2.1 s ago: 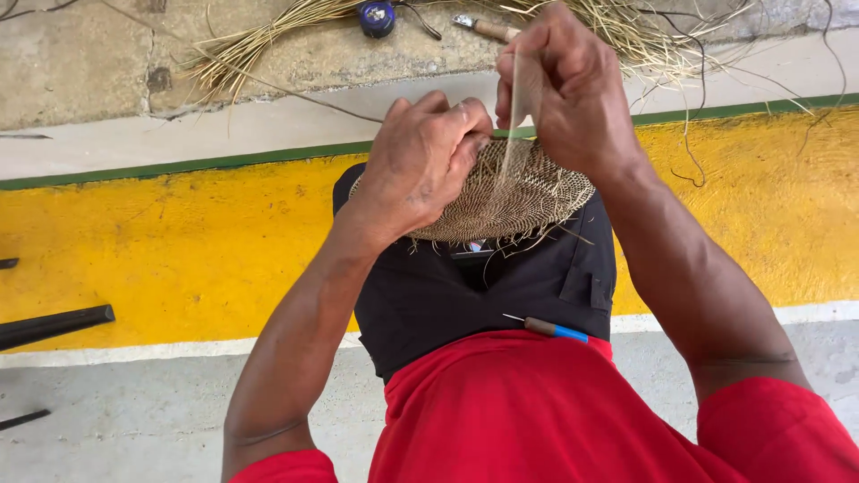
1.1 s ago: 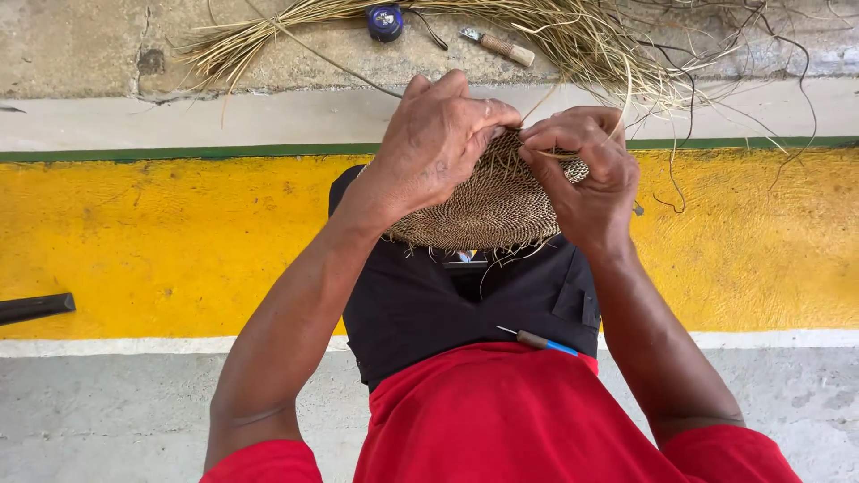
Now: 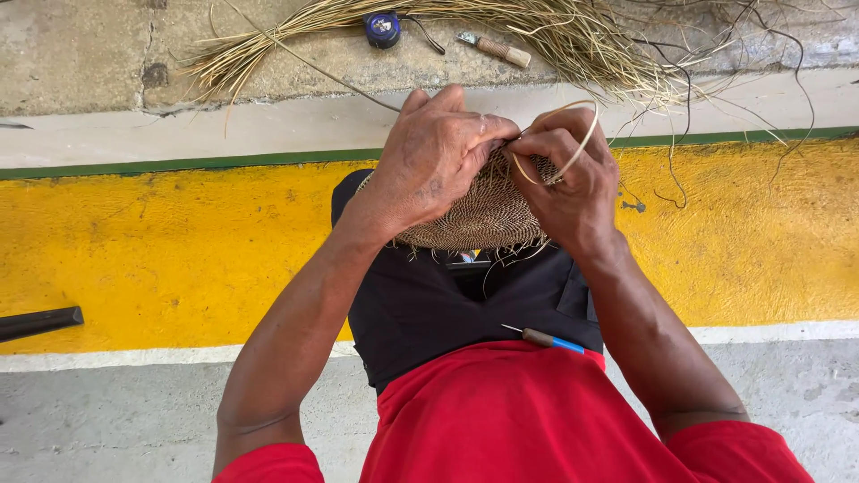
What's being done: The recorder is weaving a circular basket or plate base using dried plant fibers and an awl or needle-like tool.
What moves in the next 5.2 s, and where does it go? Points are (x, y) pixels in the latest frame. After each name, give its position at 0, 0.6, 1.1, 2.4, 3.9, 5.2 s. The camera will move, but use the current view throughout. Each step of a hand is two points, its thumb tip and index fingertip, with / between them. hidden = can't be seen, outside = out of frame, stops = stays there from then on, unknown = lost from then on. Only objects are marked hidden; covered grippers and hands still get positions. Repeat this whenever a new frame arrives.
round woven fiber basket base: (476, 192) (511, 196) (504, 186) (502, 197) (478, 195) (486, 199)
pale fiber weaving strand: (593, 110) (511, 251) (469, 115) hidden (531, 35) (468, 104)
left hand: (492, 148)/(516, 129) (487, 175)/(521, 153) (479, 158)/(508, 138) (482, 115)/(478, 99) (468, 130)/(482, 111) (463, 150)/(485, 138)
right hand: (511, 153)/(520, 145) (504, 142)/(487, 134) (499, 46)/(489, 50) unknown

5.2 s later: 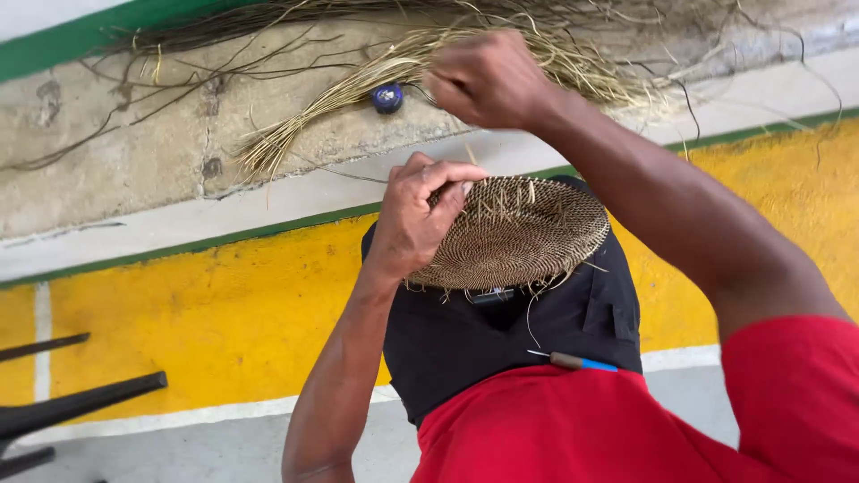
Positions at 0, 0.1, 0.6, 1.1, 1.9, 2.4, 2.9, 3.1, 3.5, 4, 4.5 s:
round woven fiber basket base: (494, 232) (493, 232) (484, 223) (480, 244) (461, 238) (465, 242) (465, 244) (464, 242) (467, 240) (477, 243) (480, 243)
pale fiber weaving strand: (470, 152) (454, 149) (479, 159) (512, 171) (552, 149) (549, 155) (551, 148) (548, 156) (537, 183) (503, 187) (472, 149)
left hand: (466, 192)/(484, 179) (464, 192)/(480, 177) (459, 178)/(470, 151) (500, 206)/(505, 197) (495, 191)/(512, 183) (489, 193)/(510, 179) (490, 194)/(511, 179) (492, 195)/(513, 179) (494, 200)/(513, 184) (491, 212)/(516, 200) (496, 202)/(513, 194)
right hand: (442, 86)/(473, 99) (419, 68)/(440, 81) (517, 161)/(508, 163) (556, 218)/(545, 218) (712, 66)/(684, 82) (523, 213)/(531, 209) (519, 202)/(531, 198) (515, 202)/(522, 194) (519, 218)/(519, 203) (519, 151)/(513, 151) (499, 126)/(521, 149)

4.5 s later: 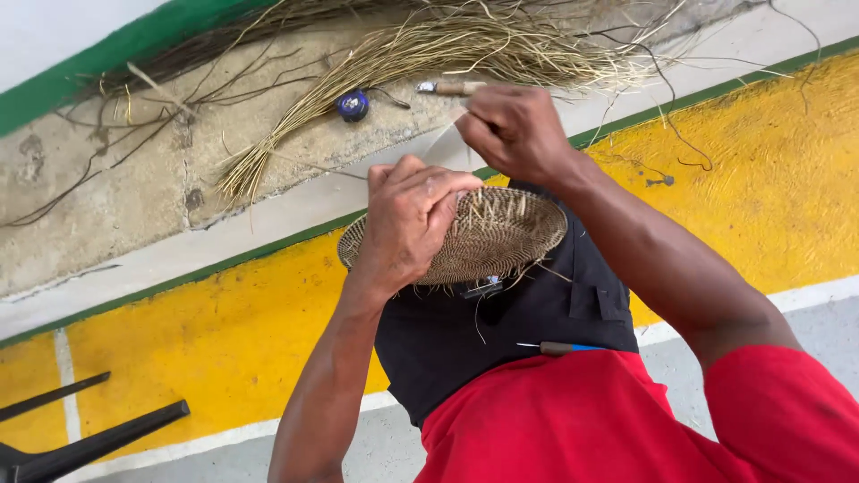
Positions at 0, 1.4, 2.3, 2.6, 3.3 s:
round woven fiber basket base: (452, 236) (451, 236) (442, 236) (439, 247) (456, 274)
pale fiber weaving strand: (440, 140) (471, 160) (519, 136) (504, 147) (504, 299)
left hand: (463, 193)/(479, 184) (445, 186)/(470, 170) (447, 200)/(470, 174) (451, 213)/(461, 182) (465, 280)/(468, 262)
right hand: (464, 113)/(490, 133) (599, 136)/(592, 114) (480, 196)/(484, 185) (483, 212)/(484, 198) (491, 224)/(488, 212)

